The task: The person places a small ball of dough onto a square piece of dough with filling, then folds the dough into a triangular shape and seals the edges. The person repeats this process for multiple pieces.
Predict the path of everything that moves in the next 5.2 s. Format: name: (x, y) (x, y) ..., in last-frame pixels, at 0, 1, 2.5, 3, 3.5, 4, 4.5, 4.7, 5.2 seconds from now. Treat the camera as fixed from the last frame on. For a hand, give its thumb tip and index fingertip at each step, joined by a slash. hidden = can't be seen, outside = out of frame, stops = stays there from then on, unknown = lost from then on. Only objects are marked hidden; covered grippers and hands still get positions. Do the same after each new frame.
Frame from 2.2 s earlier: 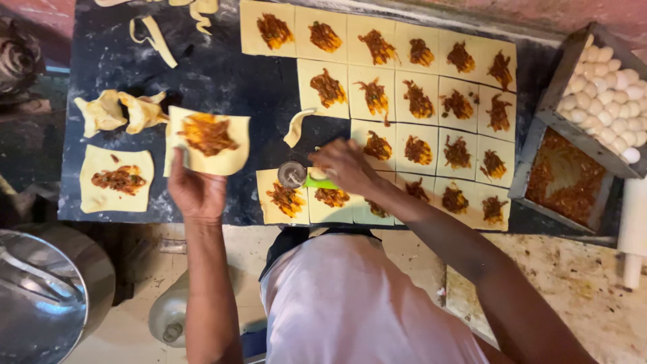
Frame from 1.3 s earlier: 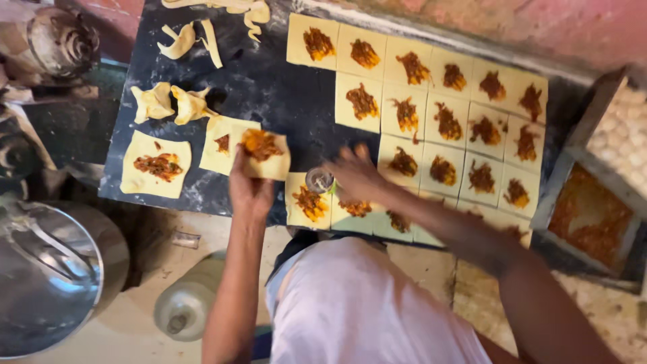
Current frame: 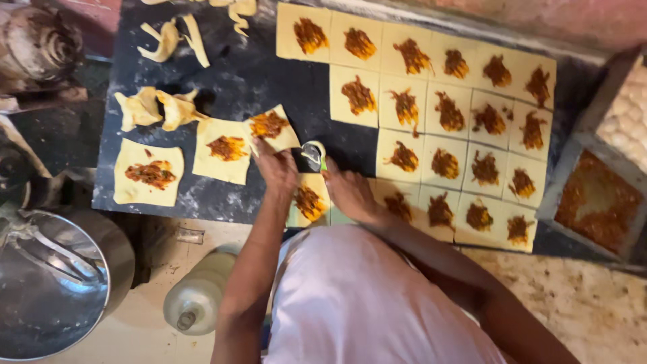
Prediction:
dough square with filling: (271, 129) (337, 158) (533, 186) (546, 179) (537, 175) (546, 160) (550, 172) (553, 169) (536, 168)
green-handled wheel cutter: (316, 157) (335, 137) stops
left hand: (253, 140)/(258, 128) (312, 148)/(320, 147) (524, 160)/(553, 161) (522, 146)/(541, 149) (537, 162)/(534, 157) (549, 156)/(546, 142) (553, 156)/(551, 148) (558, 154)/(552, 145) (541, 155)/(534, 148)
right hand: (323, 176)/(325, 155) (352, 128)/(357, 130) (549, 177)/(558, 156) (546, 207)/(548, 187) (634, 167)/(632, 157) (645, 207)/outside outside (644, 191)/outside outside

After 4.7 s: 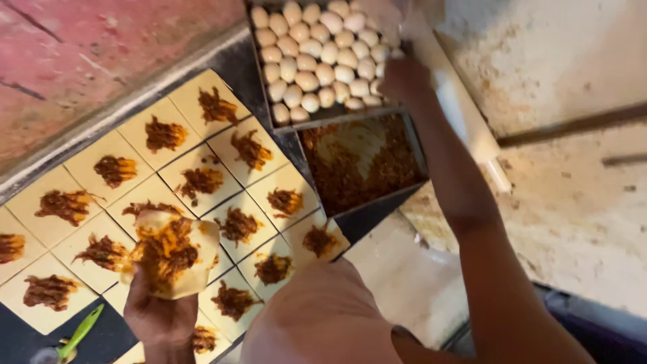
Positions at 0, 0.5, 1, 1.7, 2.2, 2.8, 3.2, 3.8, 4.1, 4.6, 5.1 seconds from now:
dough square with filling: (172, 253) (166, 257) (149, 277) (177, 301) (168, 325) outside outside outside outside outside outside
peeled boiled egg: hidden hidden (321, 10) (184, 291) (181, 306) hidden hidden hidden hidden hidden hidden
left hand: (130, 263)/(153, 230) (139, 260)/(154, 236) (119, 287)/(134, 256) (152, 295)/(173, 269) (185, 316)/(190, 305) outside outside outside outside outside outside
right hand: (379, 90)/(391, 80) (327, 52)/(337, 36) (321, 32)/(320, 20) (196, 294)/(161, 290) (139, 309)/(121, 302) outside outside outside outside outside outside

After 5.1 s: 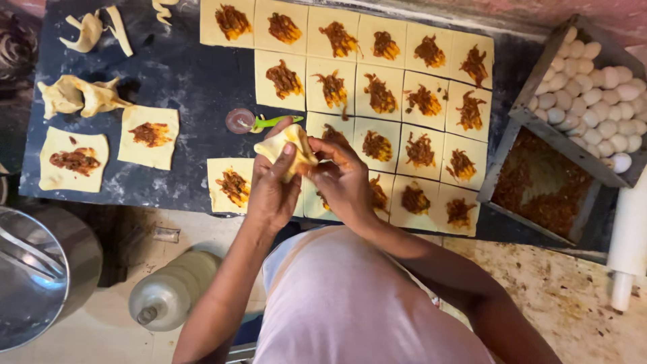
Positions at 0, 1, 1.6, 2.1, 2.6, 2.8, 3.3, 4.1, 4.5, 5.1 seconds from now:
dough square with filling: (288, 152) (263, 148) (234, 154) (193, 163) (171, 95) (131, 86) (164, 95) stops
dough square with filling: (231, 185) (231, 185) (231, 185) (231, 185) (231, 185) (231, 185) (226, 187) (340, 173) (423, 202) (391, 176)
left hand: (289, 145)/(290, 120) (261, 155)/(253, 130) (217, 167)/(204, 145) (179, 169)/(176, 150) (125, 215)/(131, 200) (143, 217)/(139, 204) (222, 203)/(213, 201) (283, 171)/(322, 124) (387, 194)/(402, 162) (348, 179)/(371, 158)
right hand: (306, 173)/(311, 145) (298, 173)/(284, 140) (261, 162)/(237, 140) (207, 182)/(190, 149) (152, 109)/(163, 101) (122, 88)/(140, 71) (244, 174)/(248, 166) (372, 166)/(376, 144) (587, 158)/(588, 143) (600, 118)/(608, 104)

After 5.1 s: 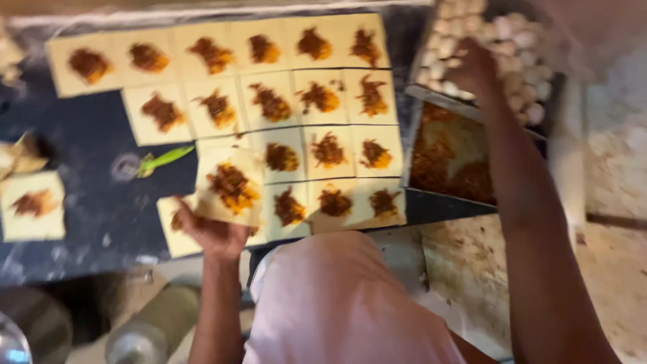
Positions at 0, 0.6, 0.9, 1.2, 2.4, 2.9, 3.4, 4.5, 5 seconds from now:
dough square with filling: (229, 184) (204, 217) (179, 229) (148, 246) (80, 244) (99, 246) (104, 252) (79, 222) (79, 213)
peeled boiled egg: (454, 63) (180, 211) (156, 227) (120, 250) hidden hidden hidden hidden hidden
left hand: (176, 201)/(212, 170) (141, 217)/(184, 191) (157, 238)/(158, 211) (120, 261)/(123, 229) (17, 270)/(19, 233) (57, 262)/(63, 234) (61, 257)/(70, 237) (21, 244)/(29, 212) (28, 241)/(27, 217)
right hand: (460, 64)/(462, 48) (183, 223)/(165, 196) (151, 223)/(135, 194) (105, 227)/(93, 213) (38, 264)/(52, 239) (60, 231)/(60, 208) (68, 268)/(21, 262) (64, 257)/(63, 223) (61, 229)/(40, 209)

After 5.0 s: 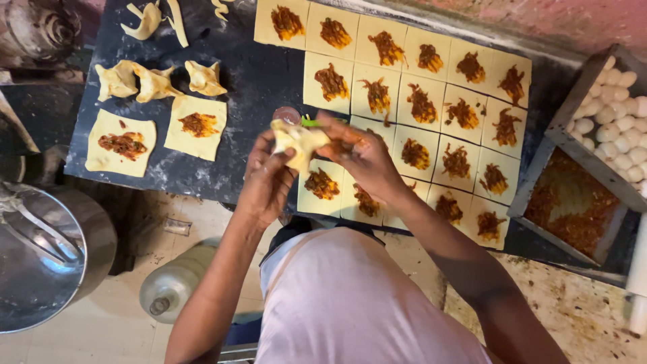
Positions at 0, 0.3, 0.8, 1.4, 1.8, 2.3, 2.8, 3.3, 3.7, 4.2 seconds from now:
dough square with filling: (297, 143) (300, 143) (278, 139) (281, 143) (265, 145) (251, 114) (250, 102) stops
dough square with filling: (321, 186) (321, 186) (321, 186) (321, 186) (321, 186) (321, 186) (321, 186) (330, 186) (392, 180) (459, 181)
left hand: (292, 150)/(287, 130) (297, 148)/(295, 134) (287, 145)/(278, 126) (282, 142)/(281, 124) (267, 145)/(270, 132) (196, 167)/(198, 157) (287, 216)/(286, 211) (317, 197)/(313, 195) (298, 162)/(347, 144) (390, 159)/(465, 134)
right hand: (327, 150)/(320, 127) (327, 170)/(309, 155) (302, 166)/(297, 132) (313, 157)/(310, 120) (301, 159)/(284, 150) (250, 120)/(255, 110) (298, 155)/(302, 159) (339, 181)/(342, 171) (401, 186)/(406, 159) (599, 186)/(600, 182)

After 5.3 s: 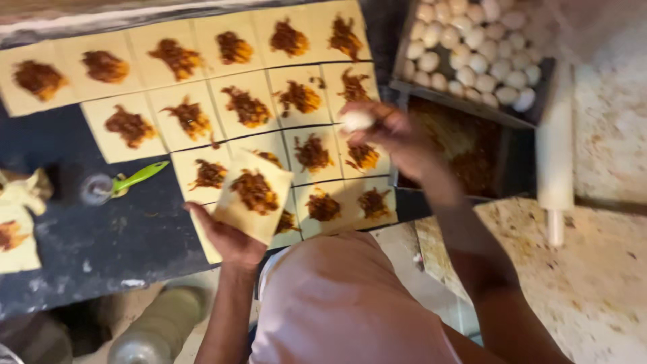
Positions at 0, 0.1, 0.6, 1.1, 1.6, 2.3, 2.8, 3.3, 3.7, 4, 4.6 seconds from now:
dough square with filling: (254, 194) (255, 197) (230, 228) (199, 260) (80, 327) (37, 346) (103, 292) (130, 281) (107, 284) (104, 279) (79, 277)
peeled boiled egg: (357, 120) (314, 146) (234, 220) (215, 244) hidden hidden hidden hidden hidden hidden hidden
left hand: (186, 207)/(229, 170) (190, 203)/(237, 170) (218, 217)/(233, 199) (219, 251)/(212, 225) (102, 298)/(104, 269) (66, 328)/(52, 276) (127, 279)/(130, 255) (159, 271)/(158, 246) (120, 265)/(125, 235) (125, 263)/(125, 232) (99, 264)/(108, 228)
right hand: (355, 138)/(349, 110) (310, 164)/(306, 135) (248, 237)/(231, 211) (197, 228)/(181, 208) (142, 346)/(108, 313) (78, 337)/(70, 298) (134, 275)/(140, 249) (128, 250)/(130, 240) (164, 288)/(127, 269) (171, 273)/(134, 282) (144, 271)/(141, 241)

